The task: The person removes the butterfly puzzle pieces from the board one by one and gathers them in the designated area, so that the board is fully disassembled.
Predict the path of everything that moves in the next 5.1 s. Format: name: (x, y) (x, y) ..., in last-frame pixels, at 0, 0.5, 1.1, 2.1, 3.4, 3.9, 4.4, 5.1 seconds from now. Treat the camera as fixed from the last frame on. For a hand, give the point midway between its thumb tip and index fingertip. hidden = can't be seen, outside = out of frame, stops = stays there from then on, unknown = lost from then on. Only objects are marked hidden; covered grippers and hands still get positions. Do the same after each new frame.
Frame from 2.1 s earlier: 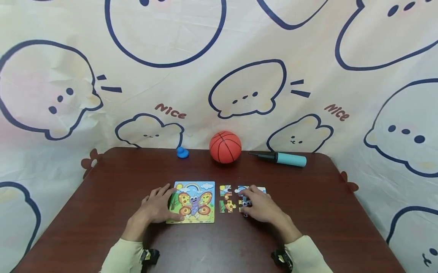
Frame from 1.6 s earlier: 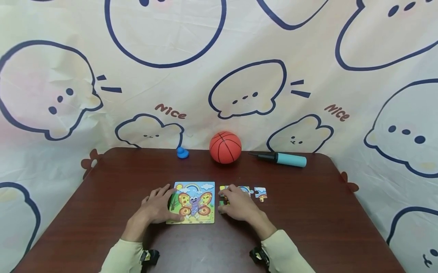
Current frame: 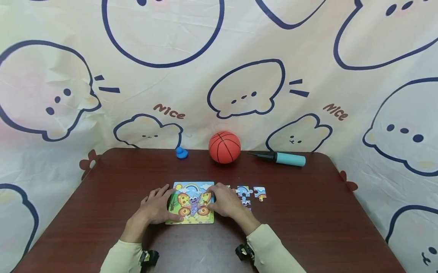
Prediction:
puzzle piece with yellow upper wing: (206, 198) (217, 198) (237, 200) (261, 205) stops
right hand: (202, 200) (211, 200) (232, 202) (260, 207) (219, 207) (193, 211) (176, 214) (175, 216)

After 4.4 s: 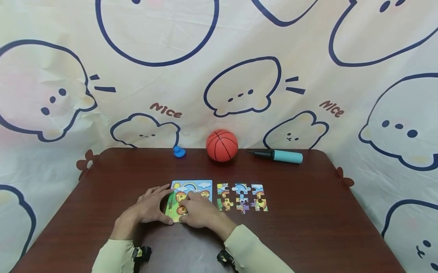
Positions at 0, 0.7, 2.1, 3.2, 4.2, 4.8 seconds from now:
green corner puzzle piece: (174, 215) (174, 215) (173, 214) (209, 213) (223, 221) (223, 223)
right hand: (174, 212) (173, 215) (173, 212) (203, 213) (222, 223) (215, 216)

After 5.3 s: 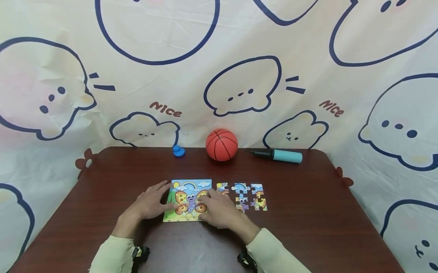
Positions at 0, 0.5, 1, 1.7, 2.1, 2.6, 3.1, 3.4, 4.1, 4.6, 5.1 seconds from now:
puzzle piece with purple butterfly tail: (189, 215) (189, 215) (189, 215) (189, 213) (203, 204) (224, 205) (239, 216) (244, 221) stops
right hand: (194, 209) (187, 210) (188, 210) (189, 206) (200, 203) (221, 202) (239, 212) (244, 215) (241, 214) (225, 209) (199, 208)

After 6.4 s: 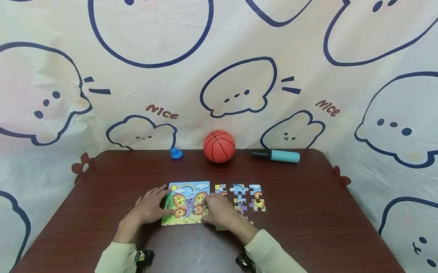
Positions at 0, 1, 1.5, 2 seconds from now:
corner puzzle piece with orange lower wing: (202, 215) (225, 209) (245, 211) hidden
right hand: (197, 212) (222, 210) (242, 213) unknown

